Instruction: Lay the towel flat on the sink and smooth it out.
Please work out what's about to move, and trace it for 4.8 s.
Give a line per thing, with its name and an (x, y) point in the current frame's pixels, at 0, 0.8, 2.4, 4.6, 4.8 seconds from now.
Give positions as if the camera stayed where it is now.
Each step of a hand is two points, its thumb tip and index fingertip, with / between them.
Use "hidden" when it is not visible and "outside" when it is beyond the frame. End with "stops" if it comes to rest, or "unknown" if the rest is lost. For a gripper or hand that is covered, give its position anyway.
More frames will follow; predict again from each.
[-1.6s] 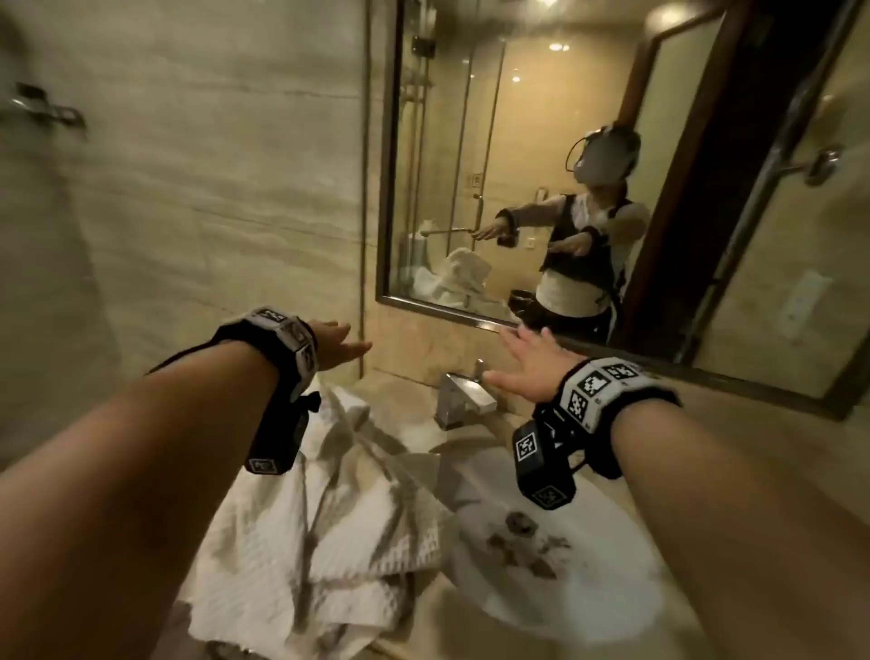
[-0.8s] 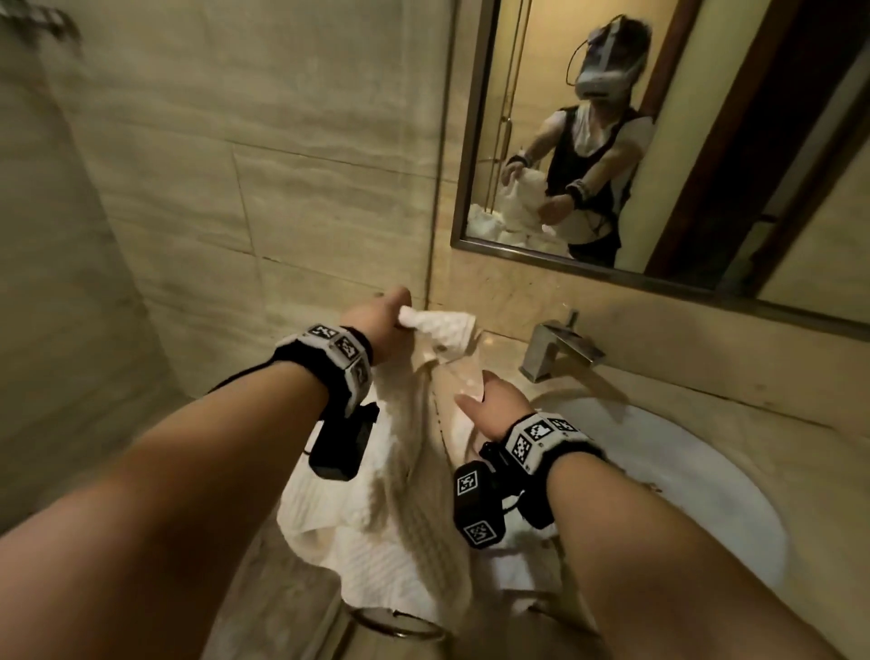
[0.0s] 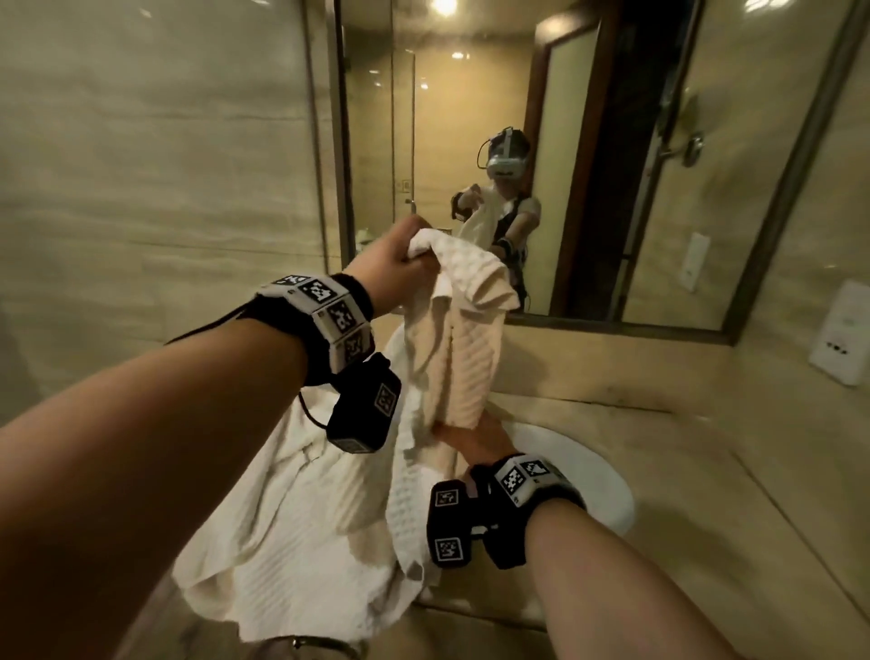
white textured towel: (442, 388) (732, 452) (660, 509) (670, 519) (664, 483)
left hand: (435, 253)/(432, 248) (615, 320)/(599, 337) (595, 421)/(593, 422) (603, 446)/(589, 425) (582, 385)/(578, 376)
right hand: (427, 425)/(449, 402) (765, 307)/(771, 306) (684, 418)/(688, 422) (700, 418)/(698, 419) (728, 433)/(732, 429)

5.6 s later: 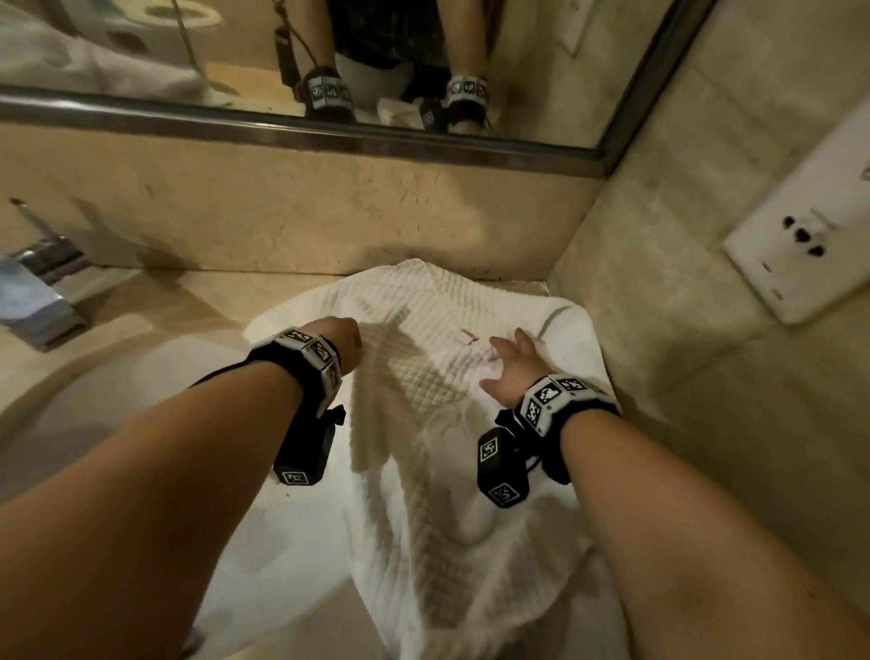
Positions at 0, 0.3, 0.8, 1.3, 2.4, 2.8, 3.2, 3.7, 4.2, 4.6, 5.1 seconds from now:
white textured towel: (449, 456) (458, 471) (468, 510) (478, 540) (452, 585) (453, 569) (434, 566) (390, 520) (418, 465) (415, 472) (405, 490)
left hand: (355, 341)/(346, 340) (379, 409)/(372, 398) (405, 611)/(400, 587) outside/(419, 627) outside/(360, 633) outside/(318, 654) unknown
right hand: (482, 379)/(493, 334) (497, 434)/(513, 386) outside/(490, 616) outside/(484, 642) (588, 656)/(569, 631) outside/(566, 627) (558, 573)/(553, 547) (467, 376)/(471, 358) (511, 290)/(516, 292) (453, 339)/(469, 306) (452, 354)/(471, 314)

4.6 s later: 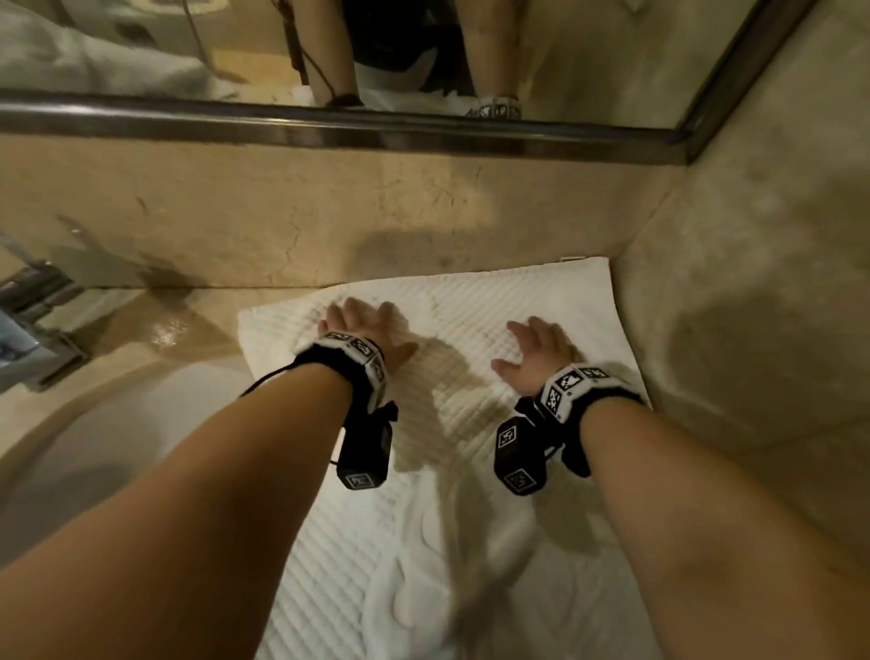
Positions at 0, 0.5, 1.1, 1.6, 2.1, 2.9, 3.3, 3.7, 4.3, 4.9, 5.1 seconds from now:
white textured towel: (455, 517) (443, 536) (430, 525) (461, 570) stops
left hand: (414, 344)/(384, 303) (410, 360)/(399, 306) (279, 305)/(273, 283) (405, 350)/(351, 304) (422, 362)/(351, 296) (504, 411)/(467, 346) (550, 497)/(503, 387) (526, 563)/(492, 470) outside outside outside
right hand: (494, 361)/(511, 320) (495, 380)/(513, 329) (412, 343)/(425, 314) (453, 365)/(485, 317) (501, 363)/(539, 316) (528, 457)/(556, 400) (546, 493)/(561, 434) (538, 563)/(555, 492) outside/(648, 627) outside outside

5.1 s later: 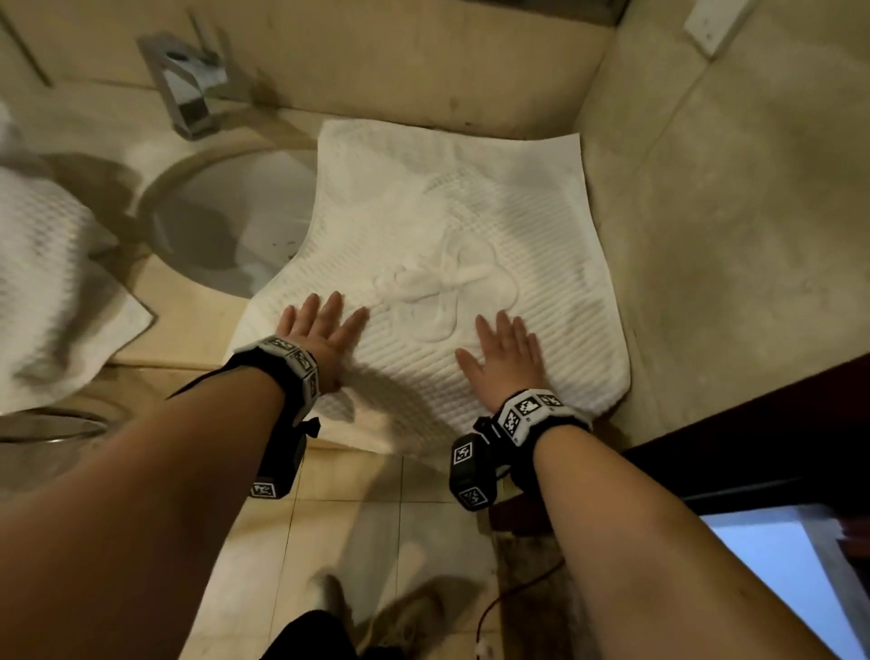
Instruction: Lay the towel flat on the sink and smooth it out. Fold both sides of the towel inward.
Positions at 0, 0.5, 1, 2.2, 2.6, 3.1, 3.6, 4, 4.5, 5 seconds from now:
left hand: (345, 385)/(362, 308) (367, 392)/(361, 308) (470, 402)/(472, 317) (412, 211)/(387, 178) (404, 160)/(369, 141) (400, 151)/(360, 135) (408, 145)/(360, 124) (407, 144)/(362, 120) (403, 133)/(366, 110) (358, 223)/(330, 191)
right hand: (459, 351)/(480, 317) (539, 471)/(579, 418) (557, 410)/(568, 392) (486, 226)/(505, 193) (481, 170)/(507, 159) (467, 157)/(493, 149) (479, 153)/(513, 142) (480, 153)/(514, 144) (504, 141)/(540, 125) (492, 211)/(536, 175)

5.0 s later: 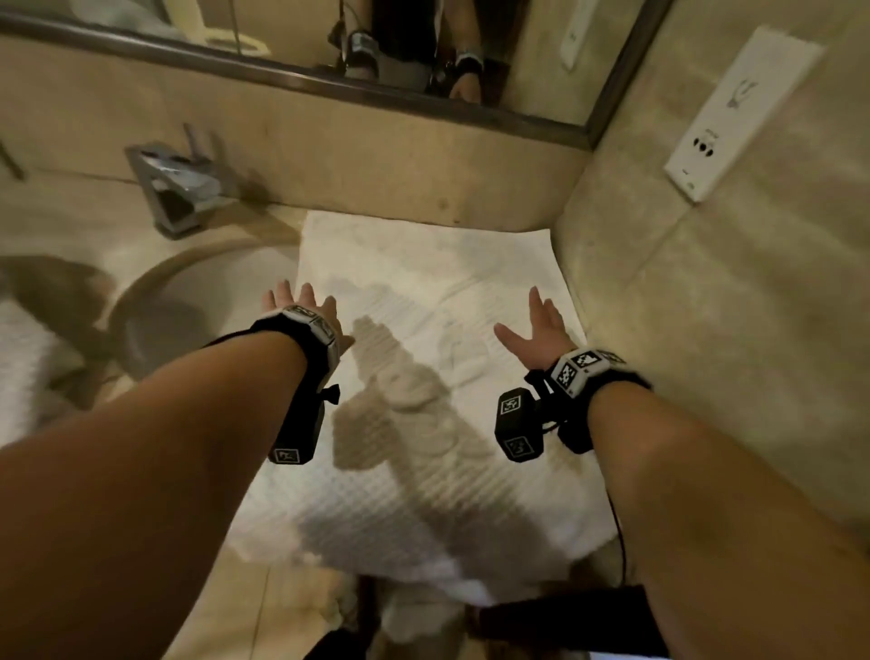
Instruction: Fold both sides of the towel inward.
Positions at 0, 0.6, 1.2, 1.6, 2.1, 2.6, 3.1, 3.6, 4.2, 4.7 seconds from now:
white textured towel: (428, 374) (441, 391) (432, 390) (430, 389) (416, 398) (457, 381) (517, 408) (479, 338) (450, 340) (482, 366)
left hand: (354, 337)/(323, 300) (200, 525)/(274, 468) (222, 524)/(284, 458) (231, 525)/(282, 461) (255, 457)/(296, 443) (408, 373)/(412, 367) (539, 394)/(551, 373) (355, 271)/(386, 242) (405, 209)/(399, 195) (462, 255)/(457, 237)
right hand: (493, 328)/(532, 290) (337, 580)/(344, 574) (220, 528)/(251, 533) (228, 535)/(239, 536) (285, 507)/(283, 550) (501, 490)/(504, 490) (612, 504)/(617, 500) (428, 331)/(433, 300) (476, 272)/(477, 280) (544, 288)/(552, 280)

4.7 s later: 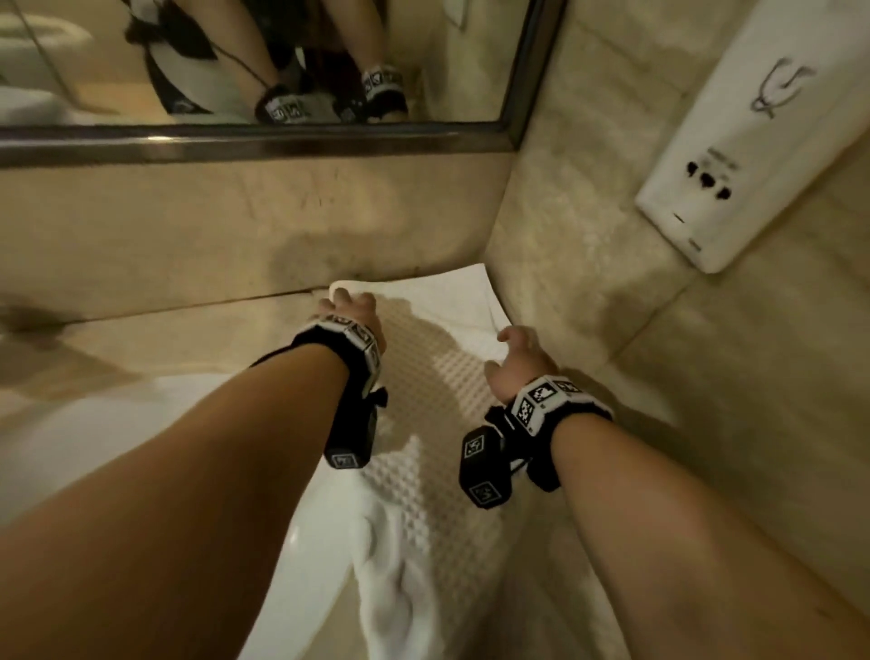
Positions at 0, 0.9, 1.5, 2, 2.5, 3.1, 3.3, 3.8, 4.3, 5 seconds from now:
white textured towel: (435, 476) (427, 429) (425, 437) (422, 439) (435, 460) (443, 468) (440, 460) (450, 468) (453, 523) (452, 534)
left hand: (373, 331)/(362, 301) (326, 284)/(319, 272) (342, 303)/(321, 285) unknown
right hand: (492, 361)/(500, 340) (480, 278)/(471, 263) (478, 291)/(479, 275) (473, 297)/(479, 294) (492, 338)/(510, 355) (497, 357)/(496, 340) (439, 350)/(449, 319) (497, 358)/(493, 334) (518, 492)/(525, 486) (498, 512)/(502, 483)

